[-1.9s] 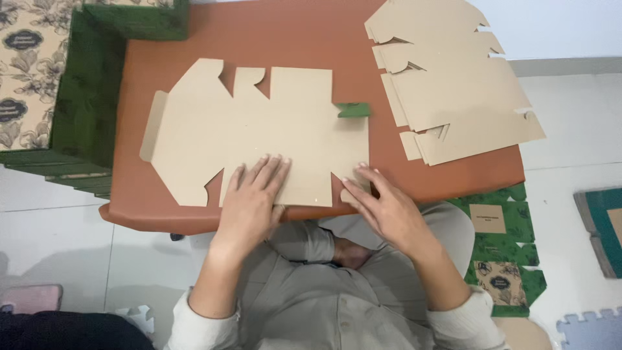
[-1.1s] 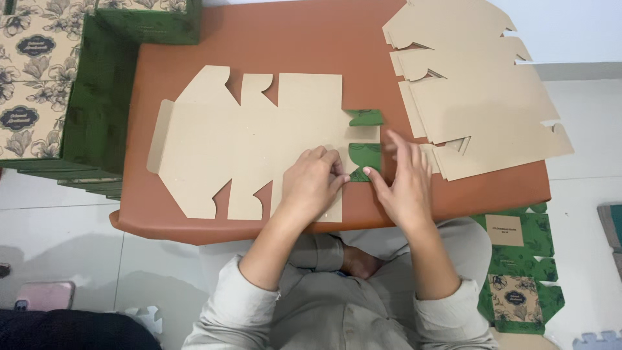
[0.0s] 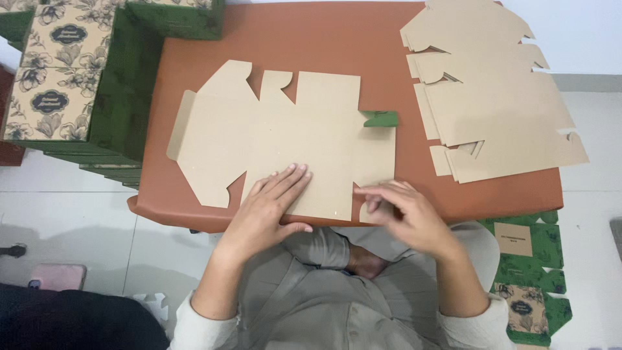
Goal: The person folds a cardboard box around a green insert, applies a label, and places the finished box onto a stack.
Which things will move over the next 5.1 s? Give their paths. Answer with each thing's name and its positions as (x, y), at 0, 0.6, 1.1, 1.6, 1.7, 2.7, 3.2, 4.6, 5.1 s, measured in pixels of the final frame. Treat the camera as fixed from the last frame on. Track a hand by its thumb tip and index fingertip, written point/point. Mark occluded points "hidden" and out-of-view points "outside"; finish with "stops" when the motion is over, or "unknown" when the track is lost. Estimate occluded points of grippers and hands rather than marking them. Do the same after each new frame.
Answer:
kraft cardboard box with green printed outside: (290, 142) (286, 149) (284, 139) (283, 140) (283, 139) (309, 139) stops
left hand: (312, 233)/(310, 177) (295, 192)/(300, 188) (298, 182)/(284, 147) (298, 183)/(285, 148) (299, 184)/(285, 149) (286, 182)/(277, 184) (284, 184)/(274, 173) (221, 188)/(215, 187) (223, 189)/(210, 186)
right hand: (367, 214)/(357, 190) (353, 187)/(351, 184) (333, 167)/(364, 130) (345, 181)/(356, 146) (346, 182)/(358, 141) (305, 185)/(308, 180) (295, 182)/(310, 164) (259, 182)/(271, 183) (234, 191)/(269, 156)

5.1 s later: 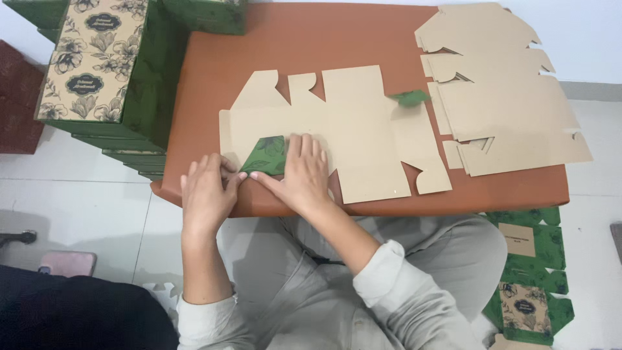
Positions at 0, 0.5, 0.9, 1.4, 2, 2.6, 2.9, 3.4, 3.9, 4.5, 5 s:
kraft cardboard box with green printed outside: (326, 129) (327, 128) (315, 134) (312, 129) (339, 128) (352, 119) (352, 129) (355, 129) (362, 125) (364, 112) (371, 90)
left hand: (244, 176)/(231, 173) (244, 176)/(238, 162) (208, 128)/(212, 121) (334, 231)/(350, 206) (308, 234)/(313, 191) (321, 211)/(331, 192) (320, 205)/(328, 197) (312, 220)/(319, 190) (322, 217)/(323, 212) (314, 178)/(328, 172) (371, 176)/(368, 136)
right hand: (256, 177)/(290, 145) (300, 175)/(305, 135) (449, 167)/(442, 128) (413, 162)/(399, 149) (415, 188)/(424, 161) (385, 217)/(385, 179) (401, 196)/(388, 189) (411, 217)/(404, 183) (410, 203)/(405, 197) (418, 181)/(402, 164) (351, 165)/(361, 156)

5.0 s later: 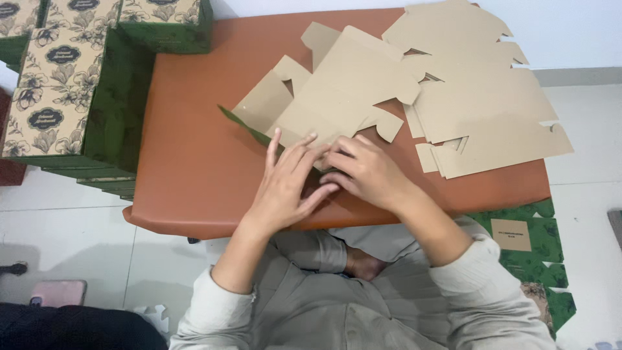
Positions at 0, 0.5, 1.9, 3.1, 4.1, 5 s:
left hand: (338, 189)/(331, 148) (319, 161)/(317, 154) (305, 153)/(296, 150) (307, 154)/(298, 149) (302, 150)/(297, 148) (303, 146)/(296, 150)
right hand: (320, 178)/(328, 168) (341, 149)/(339, 136) (324, 152)/(326, 147) (321, 153)/(325, 151) (343, 151)/(336, 148) (339, 144)/(336, 148)

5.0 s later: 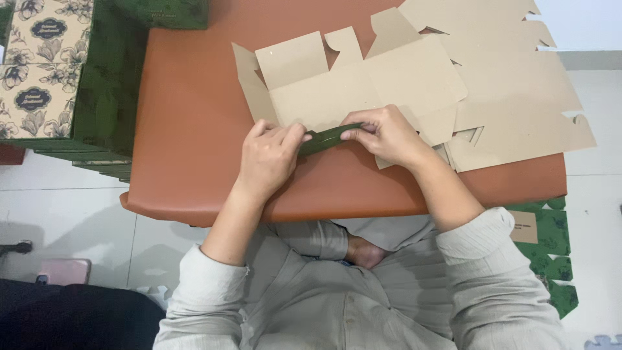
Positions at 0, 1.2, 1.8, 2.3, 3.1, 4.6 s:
kraft cardboard box with green printed outside: (342, 95) (346, 97) (337, 88) (313, 109) (310, 112) (293, 121)
left hand: (306, 135)/(298, 138) (322, 137)/(318, 132) (334, 178)/(327, 127) (297, 175)/(305, 152) (333, 169)/(327, 169) (335, 158)/(350, 158)
right hand: (345, 133)/(341, 137) (343, 134)/(339, 137) (356, 130)/(351, 136) (379, 192)/(354, 164) (360, 168)/(367, 167) (362, 154)/(371, 154)

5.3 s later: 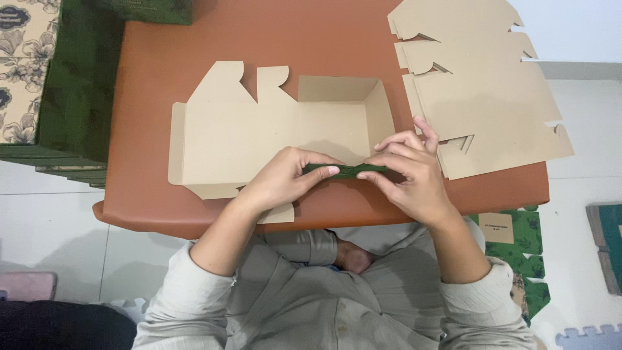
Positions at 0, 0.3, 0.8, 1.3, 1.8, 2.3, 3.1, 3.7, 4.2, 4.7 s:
kraft cardboard box with green printed outside: (292, 128) (292, 130) (291, 131) (292, 131) (293, 131) (291, 131) (296, 132) (312, 117) stops
left hand: (336, 171)/(348, 172) (334, 170)/(347, 173) (338, 168)/(351, 169) (338, 170)/(353, 170) (340, 171)/(352, 170) (341, 171)/(353, 174) (343, 171)/(355, 174) (330, 231)/(334, 198) (239, 132)/(188, 107) (336, 187)/(352, 183)
right hand: (358, 171)/(364, 166) (367, 168)/(360, 161) (366, 159)/(364, 156) (367, 163)/(363, 158) (379, 165)/(385, 164) (368, 170)/(371, 164) (367, 168)/(360, 161) (390, 184)/(388, 137) (400, 100)/(396, 84) (362, 77)/(367, 68)

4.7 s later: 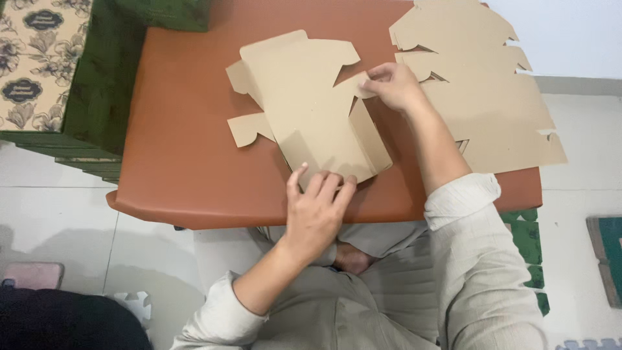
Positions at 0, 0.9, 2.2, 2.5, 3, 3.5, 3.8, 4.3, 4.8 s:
kraft cardboard box with green printed outside: (311, 115) (322, 111) (326, 104) (323, 99) (319, 95) (317, 105) (323, 107) (325, 91) (352, 94)
left hand: (334, 184)/(349, 180) (269, 87)/(252, 82) (287, 88)/(285, 55) (290, 92)/(288, 52) (289, 77)/(290, 67) (251, 56)/(265, 41) (352, 195)/(342, 165) (334, 164)/(334, 154) (317, 146)/(315, 149)
right hand: (363, 84)/(368, 76) (389, 76)/(385, 76) (368, 94)/(366, 72) (362, 87)/(361, 68) (353, 84)/(356, 73) (371, 88)/(368, 69) (382, 107)/(378, 89) (365, 115)/(358, 108) (357, 132)/(361, 128)

